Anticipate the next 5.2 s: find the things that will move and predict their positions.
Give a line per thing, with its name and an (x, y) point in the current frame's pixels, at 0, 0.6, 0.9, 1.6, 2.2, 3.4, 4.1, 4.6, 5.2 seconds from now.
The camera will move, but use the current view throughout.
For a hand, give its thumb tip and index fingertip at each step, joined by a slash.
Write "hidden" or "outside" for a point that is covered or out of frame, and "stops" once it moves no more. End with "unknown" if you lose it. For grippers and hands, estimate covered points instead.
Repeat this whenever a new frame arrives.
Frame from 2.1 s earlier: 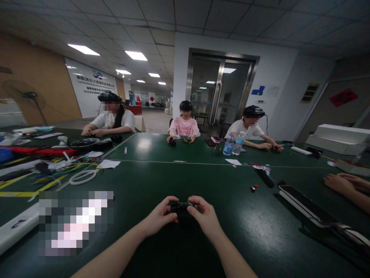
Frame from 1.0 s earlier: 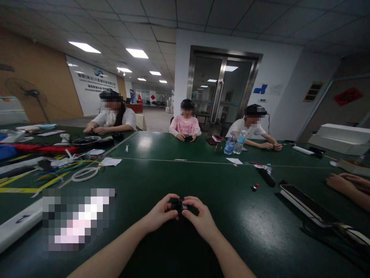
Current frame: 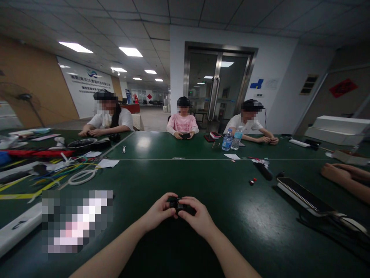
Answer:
left hand: (176, 210)/(178, 198) (176, 210)/(178, 198) (176, 211)/(178, 198) (176, 210)/(177, 197) (177, 210)/(177, 194) (175, 208)/(175, 190) (176, 211)/(178, 199) stops

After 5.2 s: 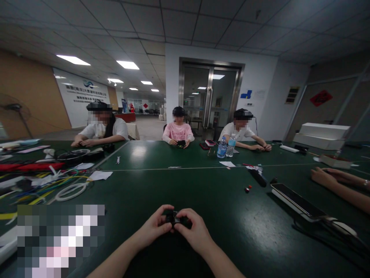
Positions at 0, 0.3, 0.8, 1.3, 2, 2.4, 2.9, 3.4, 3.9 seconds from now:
tiny metal-edged insert: (176, 218) (176, 217) (184, 210) (199, 196) (185, 209) (176, 216) (176, 216) (176, 215) (176, 213)
right hand: (177, 226)/(176, 220) (177, 225)/(176, 220) (184, 212)/(184, 206) (200, 199)/(202, 192) (186, 213)/(185, 206) (177, 225)/(174, 218) (180, 214)/(176, 213) (179, 215)/(178, 209) (176, 218)/(176, 212)

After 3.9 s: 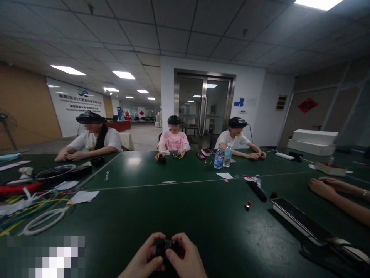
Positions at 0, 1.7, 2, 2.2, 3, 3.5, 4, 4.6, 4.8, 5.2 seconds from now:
tiny metal-edged insert: (169, 244) hidden hidden hidden (168, 253) (169, 248) stops

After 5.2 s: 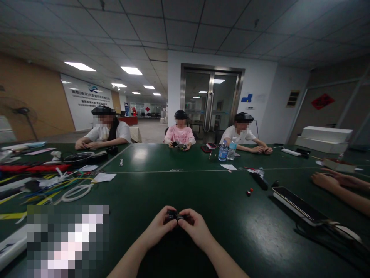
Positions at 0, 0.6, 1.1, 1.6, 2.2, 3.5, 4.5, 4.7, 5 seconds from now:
tiny metal-edged insert: (179, 218) (188, 207) (202, 197) (191, 206) (179, 218) (178, 214) stops
right hand: (178, 222)/(178, 217) (188, 210)/(188, 206) (204, 199)/(204, 194) (192, 209)/(192, 203) (179, 224)/(177, 216) (182, 222)/(180, 207) stops

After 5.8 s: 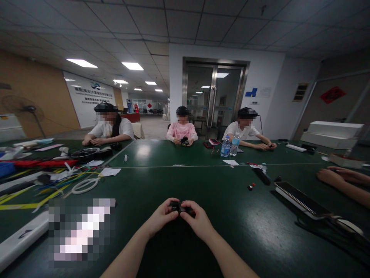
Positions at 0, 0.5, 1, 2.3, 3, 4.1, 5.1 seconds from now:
tiny metal-edged insert: (182, 208) (185, 203) (199, 194) (195, 197) (181, 208) stops
right hand: (182, 214)/(181, 207) (186, 207)/(185, 202) (200, 196)/(199, 192) (196, 200)/(195, 194) (183, 214)/(180, 205) (186, 212)/(180, 204) (186, 210)/(183, 201)

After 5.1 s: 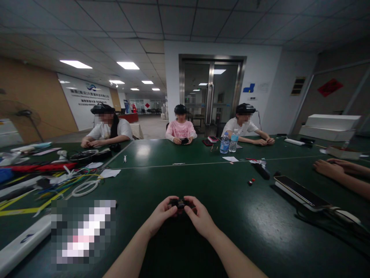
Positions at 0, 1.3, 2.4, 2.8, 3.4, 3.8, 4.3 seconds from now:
tiny metal-edged insert: (181, 204) (183, 205) (203, 188) (202, 190) (193, 196) (183, 203) (181, 204)
right hand: (186, 207)/(183, 198) (184, 209)/(183, 205) (204, 191)/(204, 185) (203, 192)/(203, 187) (194, 198)/(193, 193) (184, 207)/(183, 202) (184, 211)/(181, 201)

